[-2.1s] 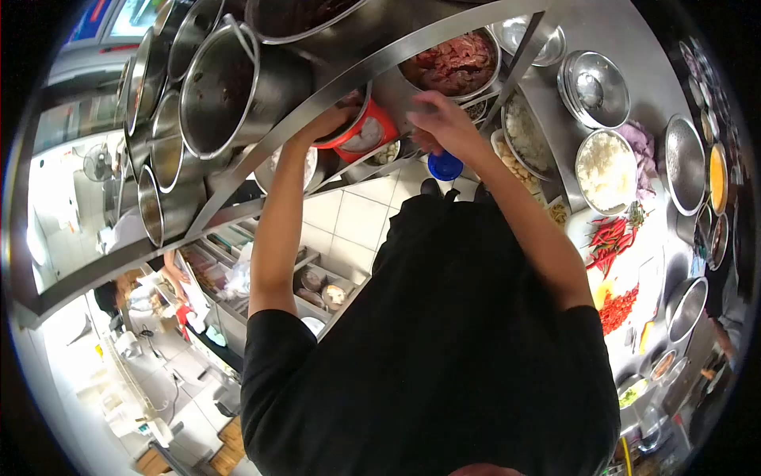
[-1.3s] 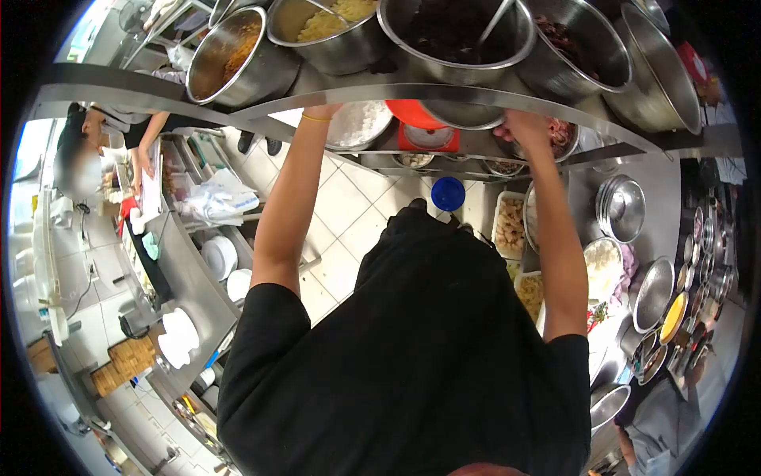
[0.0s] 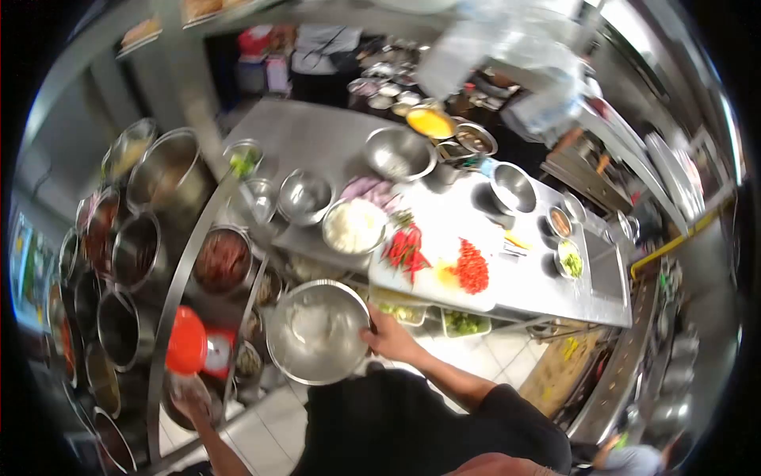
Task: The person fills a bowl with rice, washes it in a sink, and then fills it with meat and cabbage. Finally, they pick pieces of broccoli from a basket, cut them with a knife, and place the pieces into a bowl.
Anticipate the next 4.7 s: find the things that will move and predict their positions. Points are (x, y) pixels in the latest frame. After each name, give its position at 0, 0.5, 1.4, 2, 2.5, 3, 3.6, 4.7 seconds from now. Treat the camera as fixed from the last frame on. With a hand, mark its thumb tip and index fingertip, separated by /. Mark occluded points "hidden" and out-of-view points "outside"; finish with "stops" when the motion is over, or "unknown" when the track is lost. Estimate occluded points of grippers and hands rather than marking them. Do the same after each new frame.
large steel mixing bowl: (319, 332) (377, 346) (351, 357) (376, 349) (367, 343) (362, 337) (365, 341) (273, 363)
handful of white powder: hidden hidden hidden hidden hidden hidden (186, 384) (275, 355)
left hand: (185, 384)/(180, 379) (184, 378)/(184, 381) (187, 383)/(170, 380) (191, 380)/(175, 376) (195, 376)/(180, 375) (197, 382)/(177, 376) (197, 381)/(182, 374) (274, 364)/(259, 341)
right hand: (365, 328)/(360, 313) (420, 350)/(413, 328) (399, 363)/(390, 335) (403, 357)/(399, 343) (396, 349)/(391, 337) (391, 346)/(386, 327) (394, 347)/(390, 327) (295, 362)/(290, 345)

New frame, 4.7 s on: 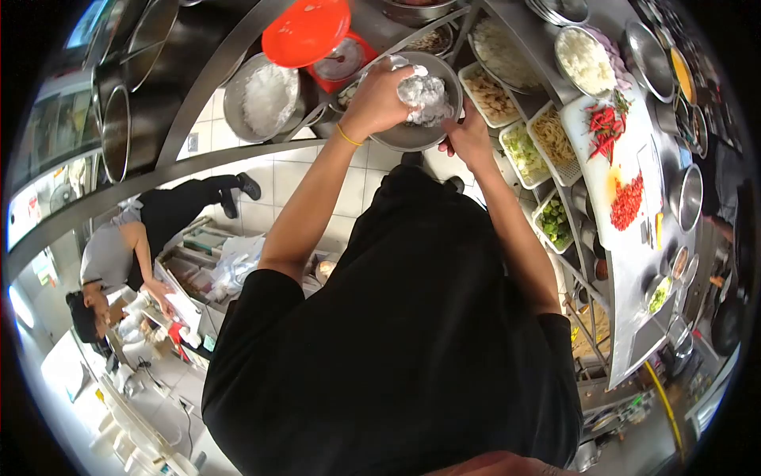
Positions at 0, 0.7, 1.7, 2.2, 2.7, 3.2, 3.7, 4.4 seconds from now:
large steel mixing bowl: (413, 101) (511, 152) (600, 350) (661, 312) (665, 304) stops
small steel bowl: (689, 272) (689, 272) (689, 272) (689, 272) (689, 272) (689, 272) (689, 274) (651, 322)
handful of white powder: (422, 95) (522, 162) (602, 346) (660, 310) (663, 304) stops
chrome faucet handle: hidden hidden hidden (675, 347) (676, 339) hidden hidden (676, 320)
left hand: (417, 103)/(419, 68) (503, 178)/(542, 154) (588, 352)/(595, 357) (638, 355)/(647, 350) (649, 347)/(651, 343) (654, 326)/(654, 327) (651, 323)/(651, 323) (642, 328)/(639, 325)
right hand: (445, 117)/(449, 97) (528, 190)/(538, 176) (584, 363)/(591, 358) (653, 325)/(654, 321) (672, 327)/(673, 324) (675, 342)/(677, 337) (690, 278)/(687, 275) (649, 327)/(648, 328)

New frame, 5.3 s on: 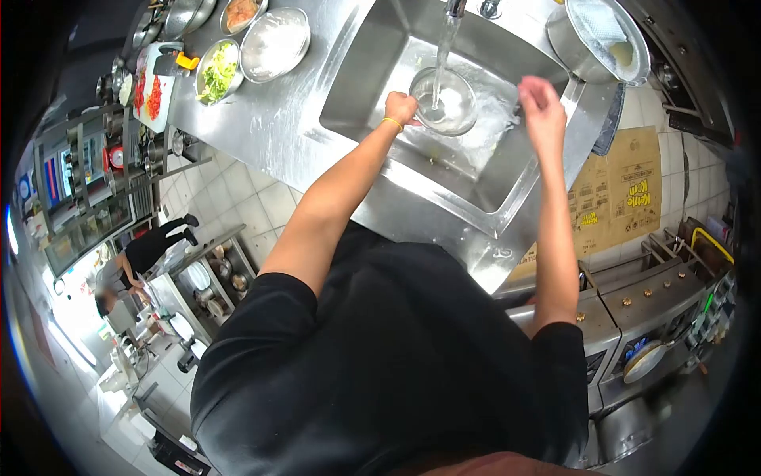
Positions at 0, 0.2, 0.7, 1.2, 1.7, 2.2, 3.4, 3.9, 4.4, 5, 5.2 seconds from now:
small steel bowl: (442, 101) (449, 103) (444, 115) (423, 116) (409, 216) (121, 60) (123, 78) stops
steel bowl of white rice: (126, 89) (126, 89) (126, 89) (126, 89) (126, 89) (126, 89) (126, 89) (121, 110) (96, 174) (102, 165) (102, 165)
left hand: (415, 99)/(418, 104) (419, 103)/(423, 106) (426, 106)/(433, 99) (413, 121)/(419, 111) (207, 182)/(203, 170) (188, 211)/(187, 206) (119, 124)/(124, 121) (128, 121)/(130, 117) (103, 183)/(103, 180) (105, 175)/(105, 173) (104, 175)/(105, 174)
right hand: (521, 88)/(522, 76) (500, 25)/(504, 19) (502, 25)/(498, 28) (428, 143)/(449, 99) (373, 197)/(382, 161) (125, 65)/(130, 60) (135, 160)/(138, 156) (137, 148)/(138, 143) (132, 147)/(132, 144) (129, 153)/(129, 149) (128, 158)/(127, 154)

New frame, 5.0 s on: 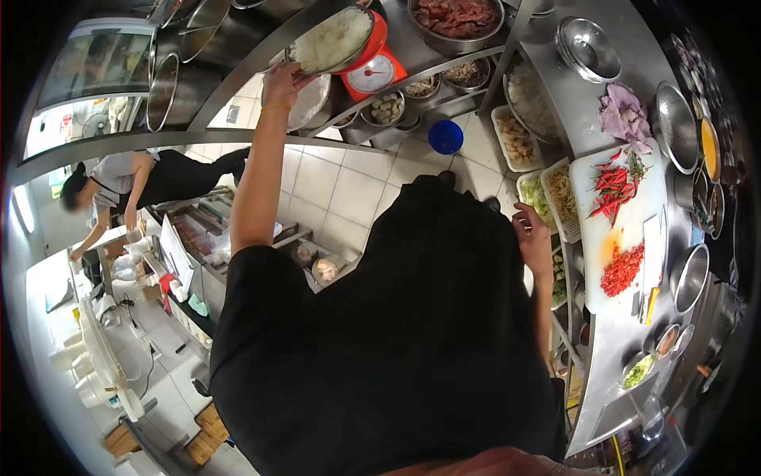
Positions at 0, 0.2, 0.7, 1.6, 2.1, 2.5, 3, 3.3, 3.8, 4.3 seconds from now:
small steel bowl: (590, 49) (590, 49) (590, 49) (590, 49) (590, 49) (590, 49) (590, 49) (590, 49) (590, 48) (602, 1)
steel bowl of white rice: (332, 40) (333, 43) (334, 48) (613, 72) (637, 10) outside outside outside outside hidden
steel bowl of chopped greens: (637, 371) (637, 371) (637, 371) (637, 371) (632, 370) (635, 362) (634, 169) (556, 134) (599, 114) (599, 114)
left hand: (297, 60)/(300, 57) (296, 59)/(299, 58) (298, 64)/(308, 66) (574, 70)/(577, 65) (629, 9)/(628, 10) (615, 1)/(619, 4) (626, 42)/(627, 46) (536, 130)/(537, 116) (565, 135)/(552, 115) (484, 125)/(488, 115)
right hand: (516, 218)/(517, 204) (496, 209)/(497, 194) (479, 203)/(480, 188) (630, 337)/(635, 332) (625, 363)/(626, 361) (619, 365)/(616, 364) (650, 198)/(647, 180) (593, 149)/(583, 134) (615, 64)/(622, 65) (623, 31)/(624, 25)

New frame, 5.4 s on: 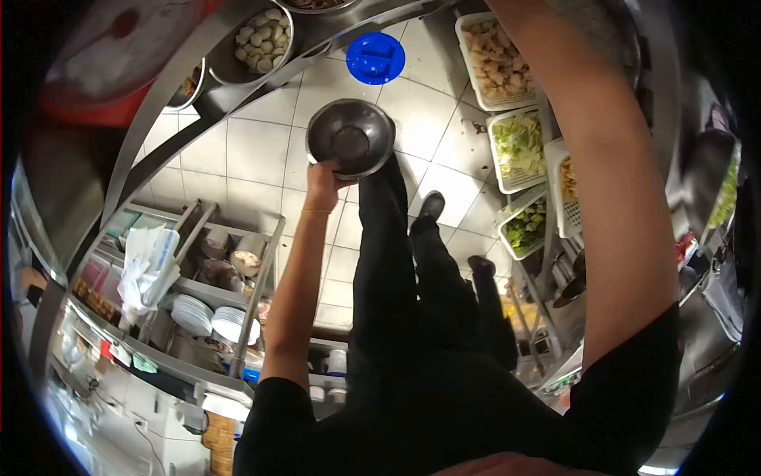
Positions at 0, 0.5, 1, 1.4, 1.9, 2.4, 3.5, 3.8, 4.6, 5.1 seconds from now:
small steel bowl: hidden hidden hidden (434, 98) (487, 202) (505, 243) (549, 259) stops
handful of diced meat: hidden hidden hidden (435, 98) (489, 206) (507, 246) (547, 243) stops
handful of shredded green cabbage: hidden hidden hidden hidden (590, 249) (590, 249) (545, 242) (537, 238) (540, 237) (543, 238)
handful of shredded pale cabbage: hidden hidden hidden hidden hidden hidden (589, 250) (589, 250) (593, 234) (589, 246)

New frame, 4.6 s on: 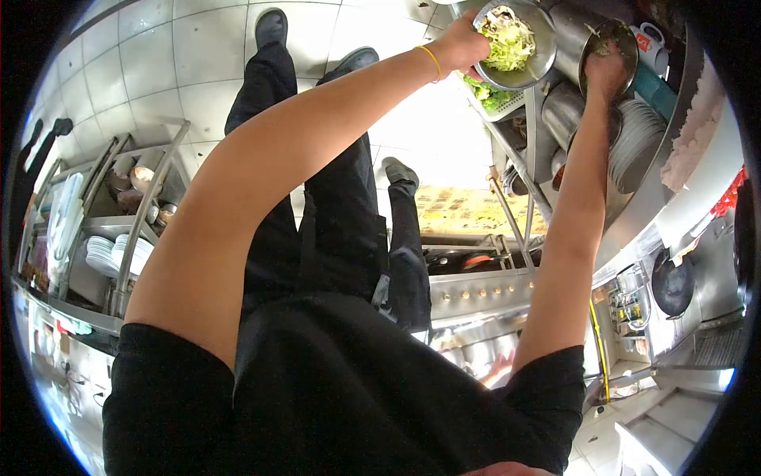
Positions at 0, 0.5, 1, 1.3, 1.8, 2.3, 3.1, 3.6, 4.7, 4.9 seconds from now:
small steel bowl: (512, 44) (518, 40) (517, 41) (528, 42) (527, 41) (530, 48) (493, 51) (495, 81) (520, 221) (473, 277)
handful of diced meat: (501, 17) (504, 14) (505, 14) (518, 16) hidden hidden hidden hidden hidden hidden
handful of shredded pale cabbage: (603, 44) (602, 64) (606, 64) (637, 94) (521, 36) (525, 42) (485, 50) (487, 75) (472, 242) (393, 313)
left hand: (492, 49)/(491, 19) (497, 44)/(494, 13) (500, 35)/outside (505, 42)/(495, 15) (502, 44)/(505, 15) (490, 49)/(490, 10) (472, 44)/(476, 26) (470, 86)/(477, 57) (405, 279)/(451, 212) (320, 335)/(397, 239)
right hand: (598, 50)/(610, 40) (629, 86)/(633, 81) (615, 60)/(623, 54) (649, 106)/(652, 101) (621, 84)/(627, 80) (569, 62)/(569, 43) (591, 135)/(605, 128) (586, 126)/(588, 120) (535, 459)/outside unknown

